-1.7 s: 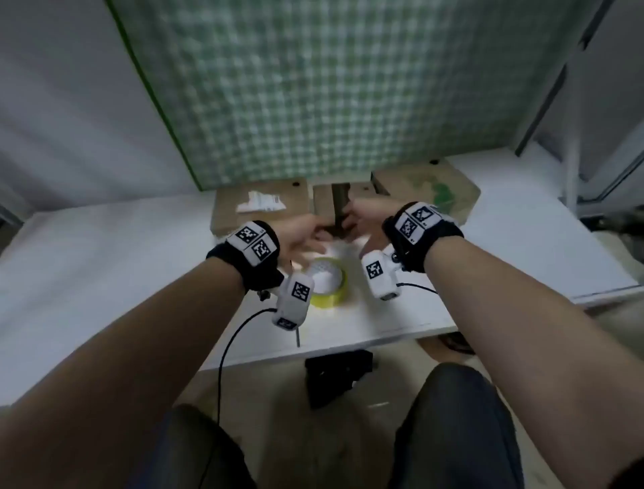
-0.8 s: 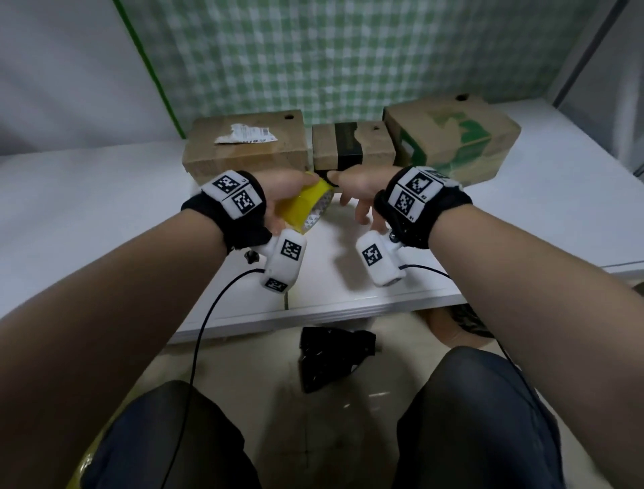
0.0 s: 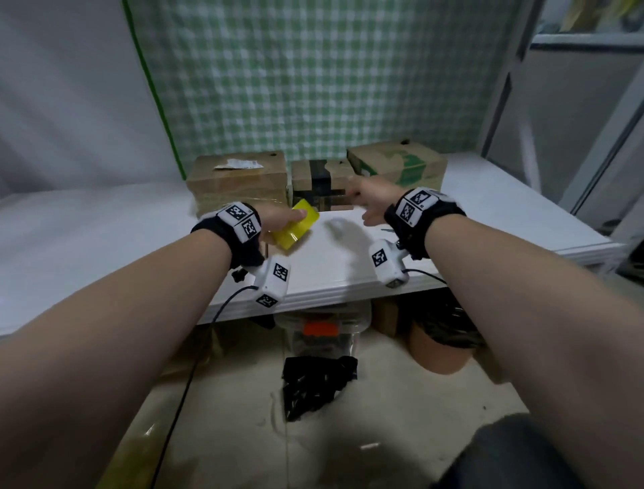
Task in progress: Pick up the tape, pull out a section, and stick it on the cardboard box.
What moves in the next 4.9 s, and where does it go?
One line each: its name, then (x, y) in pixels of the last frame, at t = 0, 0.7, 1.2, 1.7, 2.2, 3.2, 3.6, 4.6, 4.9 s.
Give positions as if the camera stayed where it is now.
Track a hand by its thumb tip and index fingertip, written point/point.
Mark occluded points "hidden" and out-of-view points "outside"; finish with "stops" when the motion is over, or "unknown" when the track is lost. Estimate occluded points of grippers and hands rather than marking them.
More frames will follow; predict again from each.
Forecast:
yellow tape roll: (296, 225) (296, 210) (322, 214) (330, 198) (285, 194) (306, 149) (316, 158) (351, 170) (357, 175)
cardboard box with green print: (399, 167) (399, 167) (399, 167) (391, 173) (347, 171) (333, 189) stops
small box with black tape: (322, 184) (228, 188) stops
left hand: (305, 211)/(295, 222) (306, 208)/(301, 209) (332, 212)/(323, 212) (340, 194)/(329, 197) (292, 181)/(282, 187) (303, 123)/(299, 140) (312, 136)/(309, 151) (346, 163)/(348, 174) (350, 177)/(350, 172)
right hand: (345, 178)/(348, 195) (295, 149)/(288, 177) (376, 151)/(370, 162) (411, 158)/(435, 157) (357, 172)/(376, 167) (346, 183)/(349, 160) (347, 177)/(343, 166) (348, 170)/(350, 141) (358, 157)/(360, 146)

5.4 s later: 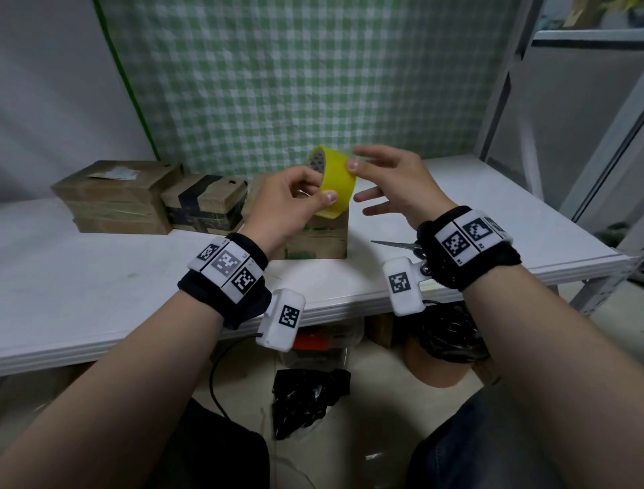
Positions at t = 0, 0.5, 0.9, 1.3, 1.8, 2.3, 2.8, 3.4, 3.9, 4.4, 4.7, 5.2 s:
yellow tape roll: (332, 181) (345, 202) (324, 246) (321, 241) (330, 232) (331, 237) (329, 238) (319, 263) stops
left hand: (333, 194)/(327, 189) (342, 195)/(337, 194) (339, 205)/(341, 237) (331, 202)/(310, 197) (333, 196)/(316, 183) (330, 201)/(320, 188) (328, 205)/(332, 197) (323, 229)/(320, 207) (325, 229)/(320, 207) (325, 232)/(327, 208) (327, 228)/(334, 214) (327, 222)/(335, 222)
right hand: (348, 161)/(352, 154) (354, 169)/(357, 176) (353, 157)/(358, 167) (338, 129)/(341, 138) (328, 146)/(335, 153) (326, 160)/(333, 165) (328, 169)/(337, 172) (333, 169)/(347, 164) (340, 161)/(345, 168) (354, 174)/(355, 178) (328, 179)/(330, 182) (310, 202)/(331, 178)

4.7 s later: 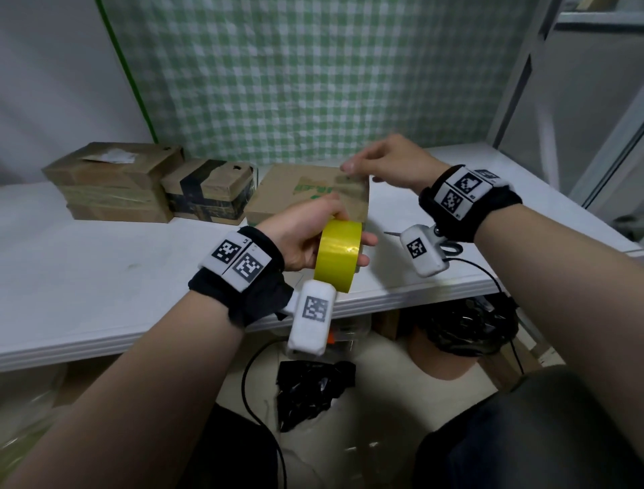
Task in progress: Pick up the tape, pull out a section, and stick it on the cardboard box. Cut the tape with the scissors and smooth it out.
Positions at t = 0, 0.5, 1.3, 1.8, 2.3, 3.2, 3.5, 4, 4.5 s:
yellow tape roll: (338, 255) (336, 252) (337, 262) (337, 284) (342, 272) (337, 273) (335, 272) (335, 275) (328, 281)
black-handled scissors: (443, 245) (443, 245) (443, 245) (443, 245) (443, 245) (419, 224) (428, 254) (388, 244) (399, 249)
left hand: (345, 219)/(351, 203) (345, 213)/(352, 213) (344, 220)/(356, 230) (347, 243)/(354, 253) (351, 234)/(353, 242) (350, 233)/(355, 246) (346, 233)/(352, 247) (349, 234)/(351, 245) (346, 241)/(347, 253)
right hand: (345, 166)/(345, 169) (323, 191)/(344, 165) (339, 215)/(341, 190) (336, 208)/(340, 186) (450, 228)/(454, 230) (407, 243)/(402, 242) (420, 264)/(415, 265) (374, 251)/(386, 256) (391, 263)/(386, 256)

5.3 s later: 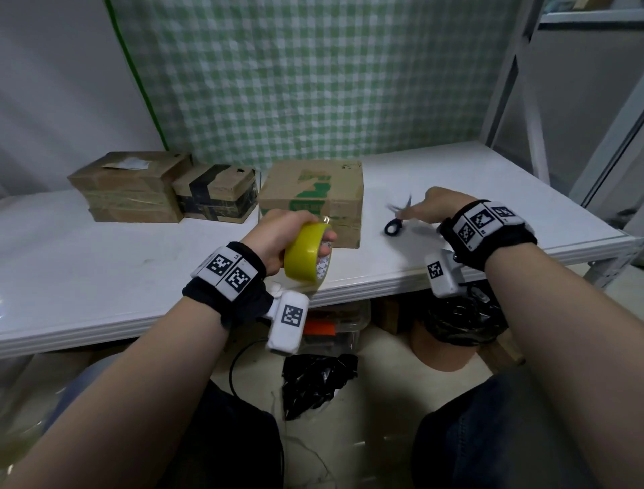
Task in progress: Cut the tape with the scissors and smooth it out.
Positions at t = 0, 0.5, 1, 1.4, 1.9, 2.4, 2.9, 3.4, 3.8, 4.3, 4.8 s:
yellow tape roll: (308, 252) (306, 256) (327, 224) (332, 223) (336, 220) (336, 228) (340, 232) (341, 234) (342, 237) (341, 235) (353, 192)
cardboard box with green print: (312, 200) (312, 200) (312, 200) (312, 200) (312, 200) (312, 200) (312, 200) (312, 200) (312, 200) (312, 197) (303, 185)
left hand: (316, 220)/(317, 227) (315, 222)/(319, 228) (343, 203)/(325, 187) (342, 191)/(322, 171) (339, 185)/(319, 168) (341, 188)/(327, 176) (347, 196)/(330, 187) (349, 200)/(333, 187) (351, 206)/(328, 184) (312, 192)/(287, 185) (298, 187)/(294, 163)
right hand: (398, 214)/(424, 215) (332, 223)/(334, 180) (327, 187)/(332, 194) (339, 156)/(349, 162) (346, 134)/(355, 140) (347, 134)/(355, 141) (346, 158)/(358, 161) (331, 177)/(335, 158) (326, 177)/(342, 158) (358, 164)/(372, 171) (381, 143)/(362, 173)

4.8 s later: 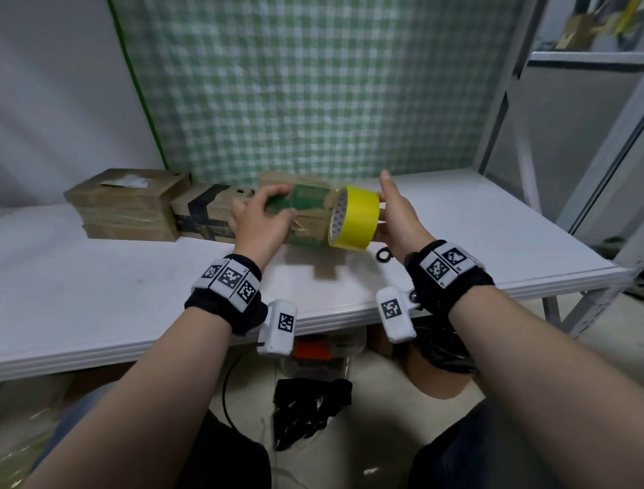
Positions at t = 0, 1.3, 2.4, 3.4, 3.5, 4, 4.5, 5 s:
yellow tape roll: (354, 218) (357, 158) (362, 219) (360, 172) (356, 178) (359, 194) (360, 196) (357, 199)
cardboard box with green print: (304, 210) (319, 228) (317, 226) (325, 240) (326, 248) (326, 246) (322, 243) (317, 236)
left hand: (300, 212)/(296, 188) (322, 198)/(312, 183) (320, 197)/(312, 184) (318, 218)/(298, 202) (329, 241)/(313, 216) (334, 250)/(314, 217) (335, 242)/(316, 218) (325, 236)/(320, 214)
right hand: (382, 171)/(362, 199) (347, 141)/(355, 174) (343, 187)/(347, 208) (363, 186)/(356, 185) (360, 188)/(350, 189) (360, 176)/(351, 197) (362, 173)/(351, 202) (360, 174)/(348, 206)

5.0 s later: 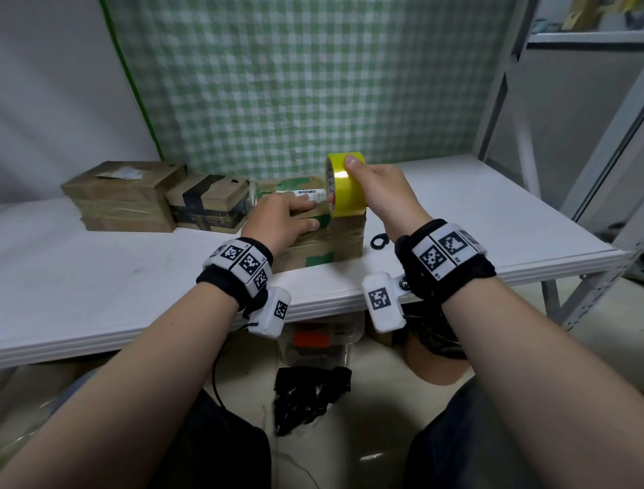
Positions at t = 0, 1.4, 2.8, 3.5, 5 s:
yellow tape roll: (346, 184) (347, 224) (347, 145) (351, 181) (339, 163)
left hand: (317, 223)/(313, 201) (269, 225)/(242, 209) (317, 187)/(302, 175) (316, 187)/(302, 174) (326, 246)/(317, 211)
right hand: (349, 158)/(338, 191) (336, 178)/(341, 202) (350, 134)/(340, 160) (356, 160)/(338, 192) (341, 161)/(337, 170)

